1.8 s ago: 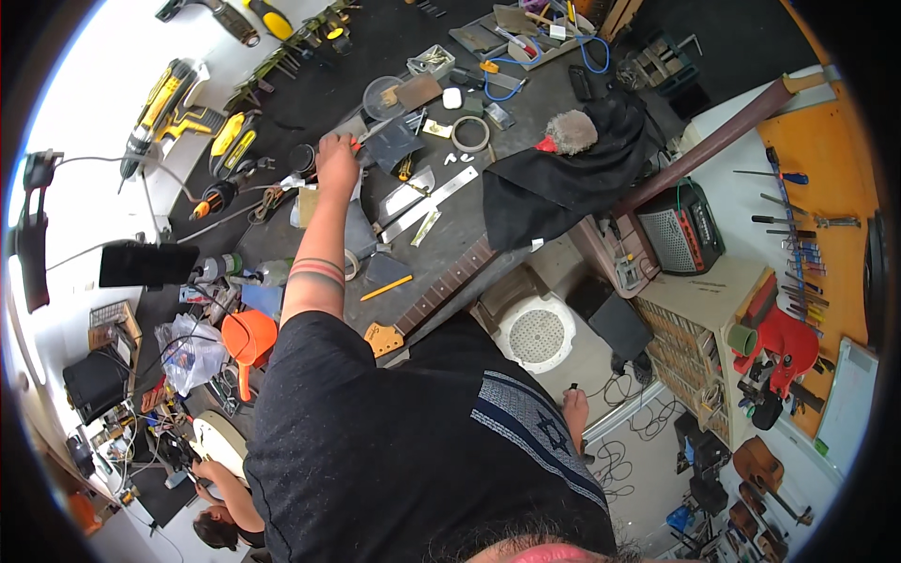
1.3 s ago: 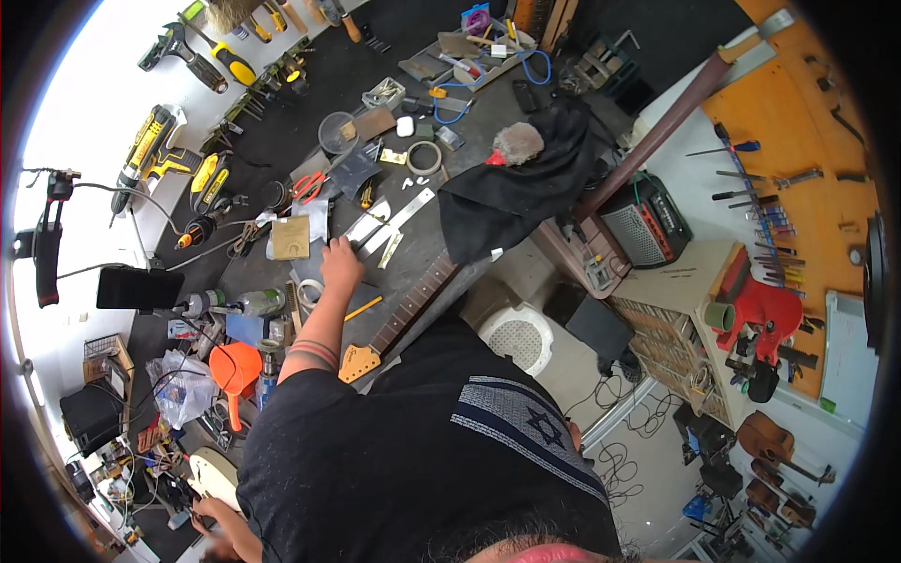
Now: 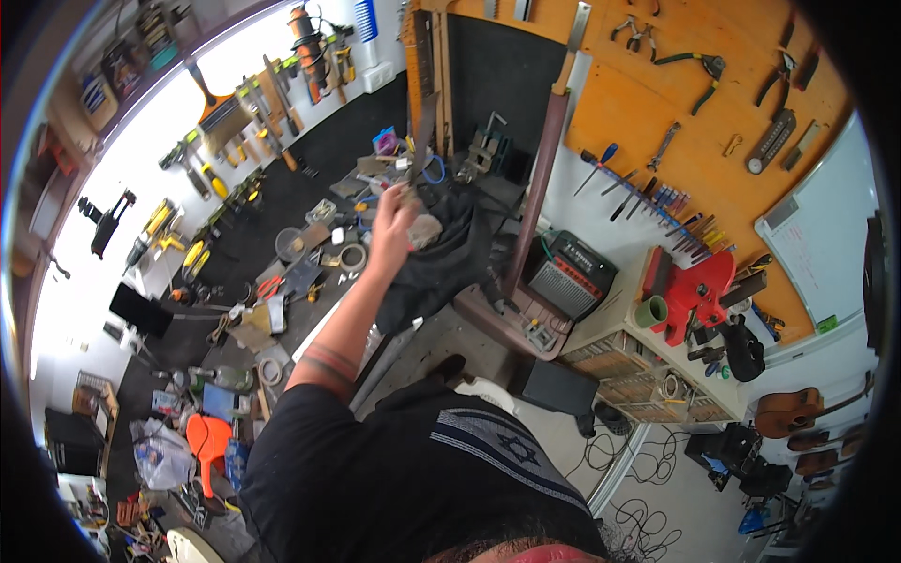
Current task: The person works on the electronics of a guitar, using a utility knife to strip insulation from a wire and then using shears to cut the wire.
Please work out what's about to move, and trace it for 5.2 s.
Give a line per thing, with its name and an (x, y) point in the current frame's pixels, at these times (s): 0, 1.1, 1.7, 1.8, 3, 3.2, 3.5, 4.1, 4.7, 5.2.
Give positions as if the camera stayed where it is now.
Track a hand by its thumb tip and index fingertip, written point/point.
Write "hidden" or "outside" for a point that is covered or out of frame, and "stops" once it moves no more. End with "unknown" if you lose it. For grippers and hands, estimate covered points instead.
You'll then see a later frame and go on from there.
small hand saw with pale handle: (417, 166) (536, 35) (539, 62) (539, 62) (539, 62) (539, 62) (539, 62) (539, 62) hidden hidden
utility knife blade: hidden hidden hidden hidden hidden hidden hidden hidden (469, 203) (572, 450)
small black brush: hidden hidden hidden hidden (536, 393) (530, 393) (527, 394) (518, 420) (530, 318) (577, 513)
left hand: (410, 204)/(405, 185) (537, 46)/(527, 28) (488, 144)/(478, 121) (456, 162)/(446, 144) (356, 174)/(357, 172) (361, 168)/(361, 165) (399, 156)/(403, 150) (392, 152)/(387, 151) (450, 197)/(453, 202) (565, 433)/(559, 439)
right hand: (538, 468)/(537, 470) (534, 420)/(528, 427) (537, 433)/(533, 441) (542, 439)/(538, 447) (534, 393)/(533, 404) (528, 394)/(527, 405) (525, 395)/(525, 406) (515, 418)/(515, 429) (527, 321)/(518, 333) (572, 517)/(564, 509)

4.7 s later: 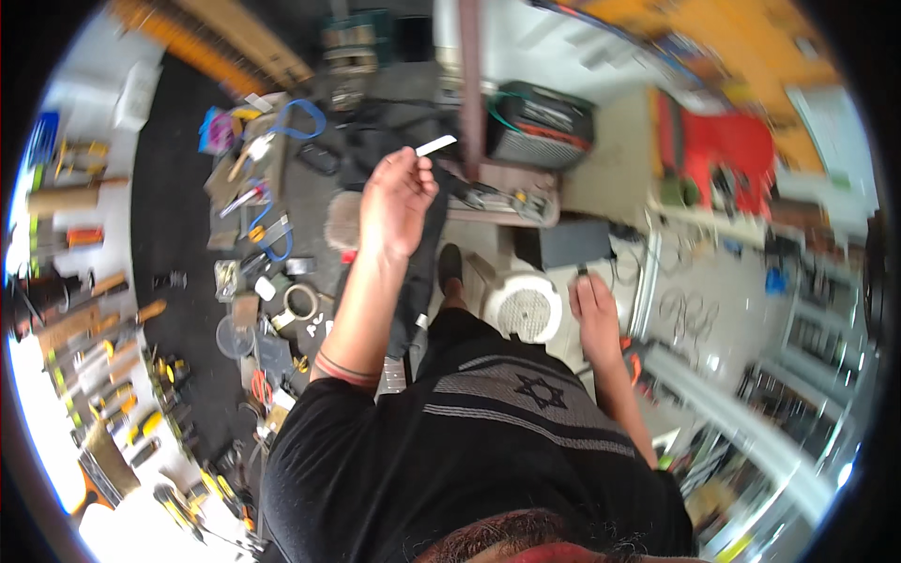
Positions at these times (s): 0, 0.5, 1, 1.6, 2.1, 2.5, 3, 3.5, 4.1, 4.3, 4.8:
utility knife blade: (435, 145) (650, 385) (595, 444) (621, 475) (604, 478) (603, 477) hidden hidden (603, 477) (603, 476) hidden
small black brush: (583, 272) (662, 442) (566, 511) (597, 476) stops
left hand: (400, 151)/(409, 155) (643, 379)/(638, 381) (595, 438)/(591, 442) (622, 472)/(619, 471) (606, 474)/(607, 479) stops
right hand: (582, 280)/(575, 295) (659, 448)/(652, 442) (565, 512)/(562, 508) (596, 478)/(591, 473) stops

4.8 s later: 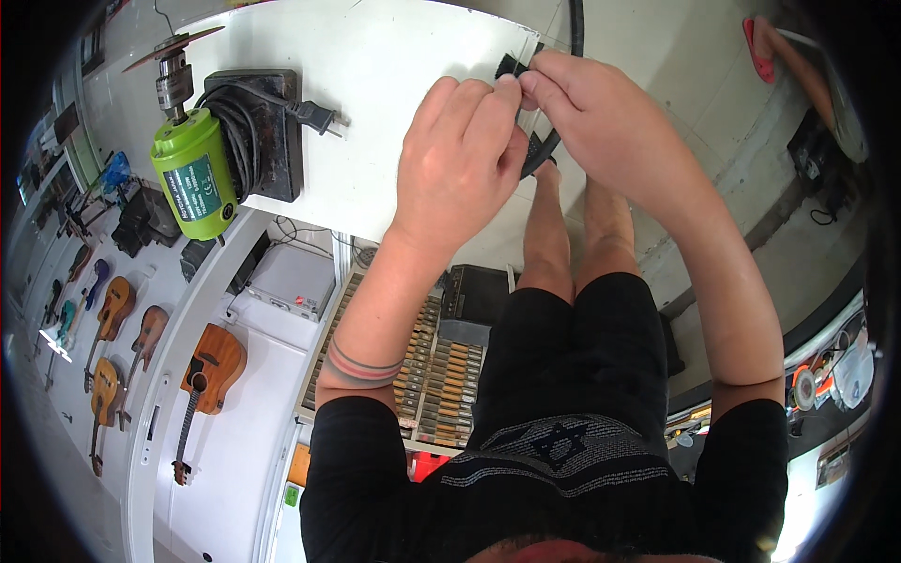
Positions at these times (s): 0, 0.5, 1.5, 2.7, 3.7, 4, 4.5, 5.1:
utility knife blade: hidden hidden hidden (528, 48) (513, 70) hidden hidden hidden

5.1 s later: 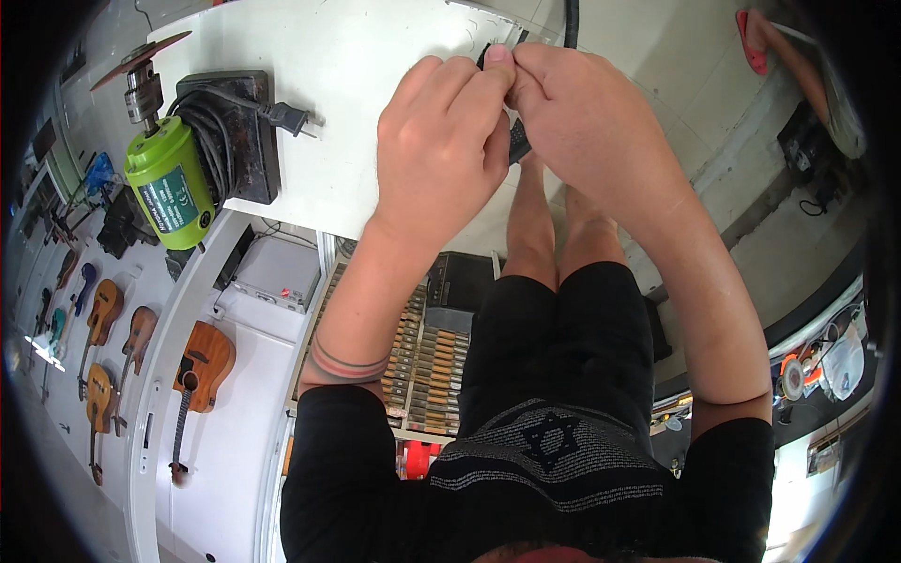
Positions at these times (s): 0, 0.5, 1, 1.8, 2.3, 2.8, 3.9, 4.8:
left hand: (473, 103)/(498, 80) (482, 105)/(502, 82) (484, 102)/(504, 75) (477, 118)/(494, 93) (473, 115)/(496, 89) (479, 123)/(496, 103) (480, 115)/(491, 97) (476, 103)/(501, 84)

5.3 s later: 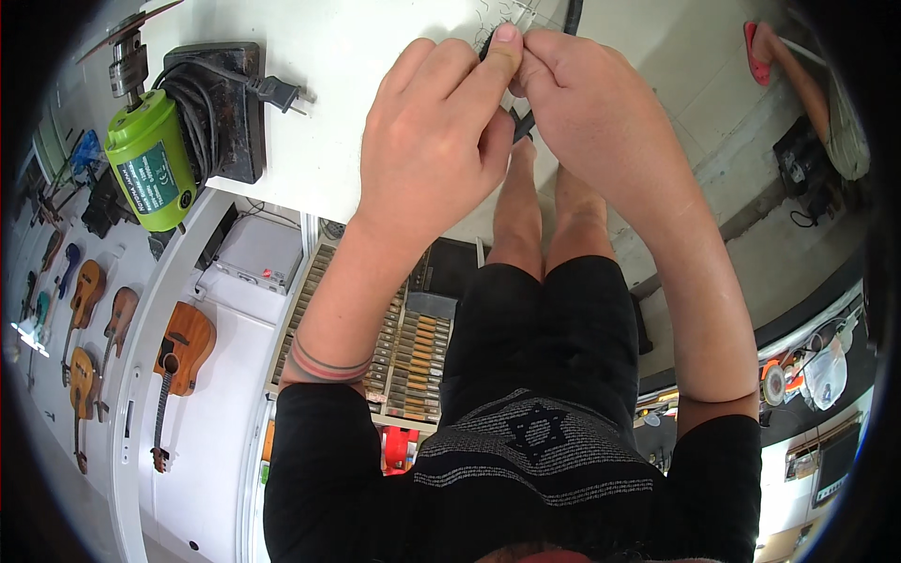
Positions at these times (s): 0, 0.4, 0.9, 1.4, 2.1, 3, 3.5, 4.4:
utility knife blade: (521, 23) (513, 32) (507, 26) (506, 20) (494, 55) (396, 69) (384, 160) (438, 67)
small black brush: (490, 44) (511, 50) (497, 48) (494, 48) (491, 47) (504, 44) (533, 15) outside
left hand: (474, 88)/(514, 49) (477, 87)/(510, 42) (470, 68)/(494, 40) (481, 75)/(506, 44) (474, 114)/(497, 76) (405, 125)/(366, 79) (405, 213)/(365, 170) (457, 95)/(454, 76)
right hand: (530, 57)/(529, 85) (521, 54)/(525, 78) (514, 59)/(522, 81) (515, 54)/(525, 78) (518, 74)/(527, 89) (520, 57)/(529, 85) (539, 20)/(560, 55) outside

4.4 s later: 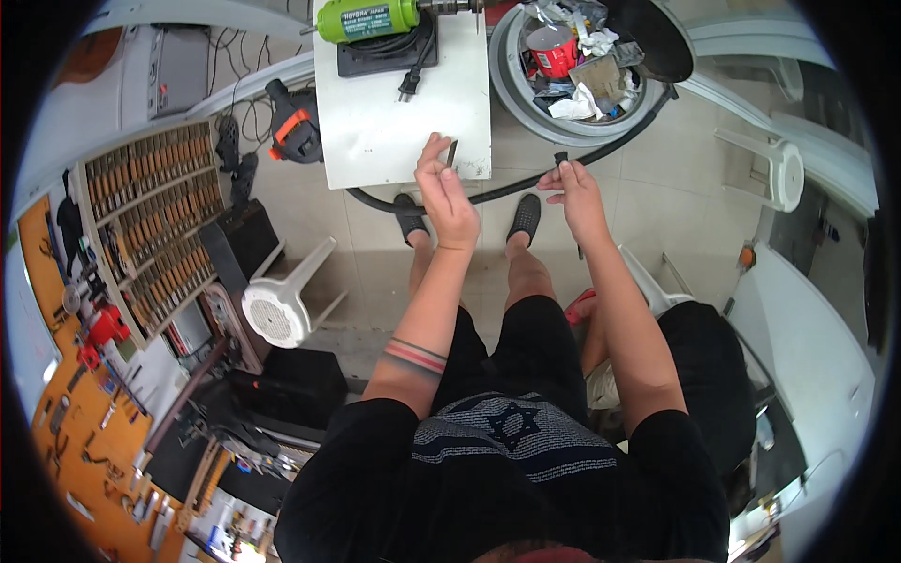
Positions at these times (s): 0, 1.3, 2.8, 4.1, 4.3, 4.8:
utility knife blade: (452, 153) (572, 127) (237, 446) (250, 454) hidden hidden
small black brush: (562, 160) (632, 222) (187, 381) (193, 391) (192, 391) (197, 401)
left hand: (444, 167)/(450, 161) (562, 134)/(570, 136) (242, 446)/(242, 445) (250, 452)/(250, 450) (245, 451)/(246, 449) (223, 439)/(227, 441)
right hand: (563, 161)/(550, 174) (634, 223)/(626, 240) (187, 382)/(196, 382) (192, 392)/(198, 393) (192, 392)/(198, 393) (196, 402)/(201, 403)

